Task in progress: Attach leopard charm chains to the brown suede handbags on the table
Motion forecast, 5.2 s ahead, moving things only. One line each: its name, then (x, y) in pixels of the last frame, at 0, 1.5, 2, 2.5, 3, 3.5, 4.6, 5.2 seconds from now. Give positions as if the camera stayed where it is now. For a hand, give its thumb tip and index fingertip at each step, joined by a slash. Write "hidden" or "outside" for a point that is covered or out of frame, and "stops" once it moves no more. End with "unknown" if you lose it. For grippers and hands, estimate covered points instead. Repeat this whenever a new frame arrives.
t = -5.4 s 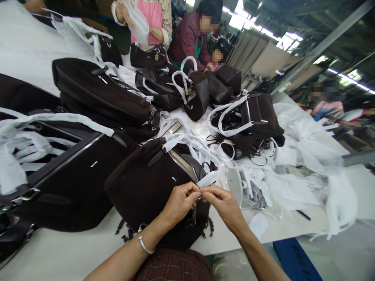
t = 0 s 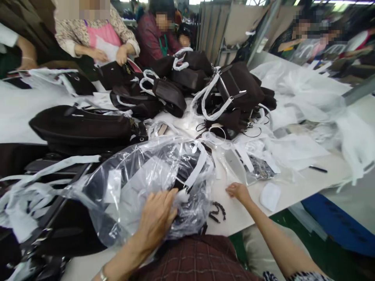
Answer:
thin plastic tag loop: hidden hidden hidden (207, 194) (212, 193) (194, 180) (181, 182) hidden
left hand: (174, 202)/(178, 187) (230, 201)/(230, 205) (205, 195)/(200, 210) (211, 206)/(207, 219) (216, 214)/(215, 228) (185, 196)/(186, 198) (178, 199)/(185, 199) (181, 191)/(177, 198)
right hand: (225, 188)/(229, 189) (217, 181)/(219, 183) (230, 174)/(233, 167) (222, 179)/(213, 180) (223, 172)/(217, 176) (198, 177)/(197, 181) (183, 180)/(180, 182) (178, 185)/(179, 189)

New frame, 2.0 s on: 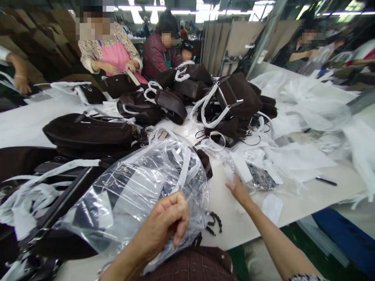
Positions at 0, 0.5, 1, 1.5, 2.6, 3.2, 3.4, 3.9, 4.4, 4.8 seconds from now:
thin plastic tag loop: hidden (195, 202) (196, 201) (186, 188) (172, 189) hidden hidden hidden hidden hidden
left hand: (189, 202)/(183, 218) (199, 216)/(194, 229) (203, 224)/(201, 239) (176, 203)/(176, 205) (168, 206)/(174, 206) (172, 198)/(168, 205) (174, 202)/(172, 197) (173, 193)/(168, 202) (171, 203)/(169, 198) (172, 195)/(171, 198)
right hand: (227, 183)/(231, 176) (208, 187)/(201, 188) (208, 180)/(203, 184) (189, 185)/(189, 189) (173, 186)/(170, 189) (169, 191)/(170, 196) (167, 188)/(169, 191) (166, 189)/(168, 189) (162, 188)/(167, 188) (166, 186)/(168, 186)

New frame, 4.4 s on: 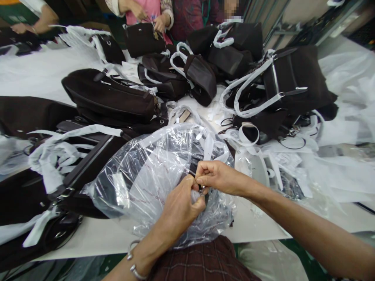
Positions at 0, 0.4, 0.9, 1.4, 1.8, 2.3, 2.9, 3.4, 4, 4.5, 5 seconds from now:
handbag in clear plastic bag: (163, 181) (163, 180) (162, 180) (162, 178) (164, 182) (167, 190) (134, 176) (110, 165) (118, 159) (131, 163) (150, 159)
thin plastic tag loop: hidden hidden (195, 173) (205, 170) (202, 169) (186, 170) (156, 153) (113, 133) (14, 88) (56, 95) outside
left hand: (198, 196)/(197, 191) (202, 190)/(201, 192) (198, 193)/(201, 186) (194, 193)/(196, 194) (195, 185)/(189, 196) (189, 188)/(190, 182) (175, 164)/(173, 167) (81, 120)/(104, 126) (92, 119)/(104, 129) (114, 127)/(118, 135) (73, 99)/(93, 105)
right hand: (195, 182)/(200, 182) (198, 180)/(201, 180) (196, 175)/(201, 175) (210, 160)/(213, 162) (207, 159)/(209, 162) (191, 159)/(194, 163) (158, 126)/(170, 137) unknown

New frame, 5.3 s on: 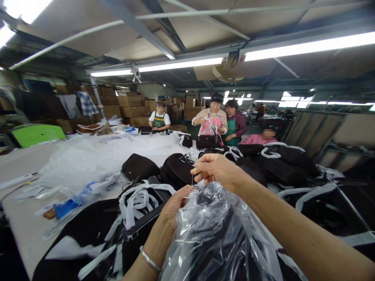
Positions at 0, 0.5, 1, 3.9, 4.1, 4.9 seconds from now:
brown suede handbag with white-wrapped handles: hidden hidden hidden (217, 227) (217, 227) outside
handbag in clear plastic bag: (220, 238) (205, 241) (200, 248) (169, 140) (192, 157) (192, 157)
thin plastic tag loop: (193, 179) (207, 194) hidden hidden hidden hidden
left hand: (194, 187)/(195, 188) (207, 203)/(203, 208) (236, 245)/(228, 245) (169, 141)/(165, 139) (189, 165)/(189, 162) (202, 245)/(192, 229)
right hand: (194, 166)/(198, 168) (207, 179)/(212, 183) (234, 211)/(239, 219) unknown

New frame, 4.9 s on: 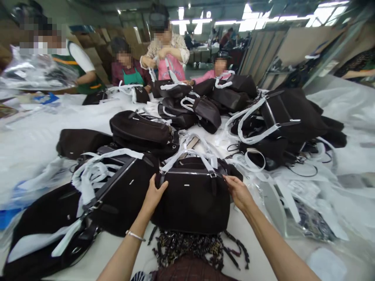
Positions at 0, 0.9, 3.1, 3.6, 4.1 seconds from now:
brown suede handbag with white-wrapped handles: (190, 201) (184, 229) hidden (193, 170) (193, 170)
left hand: (166, 181)/(159, 174) (207, 206)/(204, 192) unknown
right hand: (225, 177)/(225, 178) (228, 215)/(228, 220) unknown

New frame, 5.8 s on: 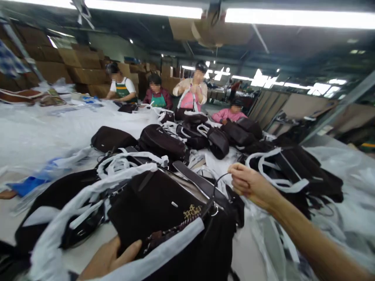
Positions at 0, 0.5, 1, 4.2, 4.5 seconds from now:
brown suede handbag with leopard charm: (173, 226) (199, 235) (195, 219) (161, 177) (161, 177)
left hand: (137, 241)/(133, 242) (204, 167)/(214, 175) (201, 227)/(204, 219) unknown
right hand: (231, 170)/(231, 174) (222, 210)/(220, 212) (201, 255)/(195, 255) unknown

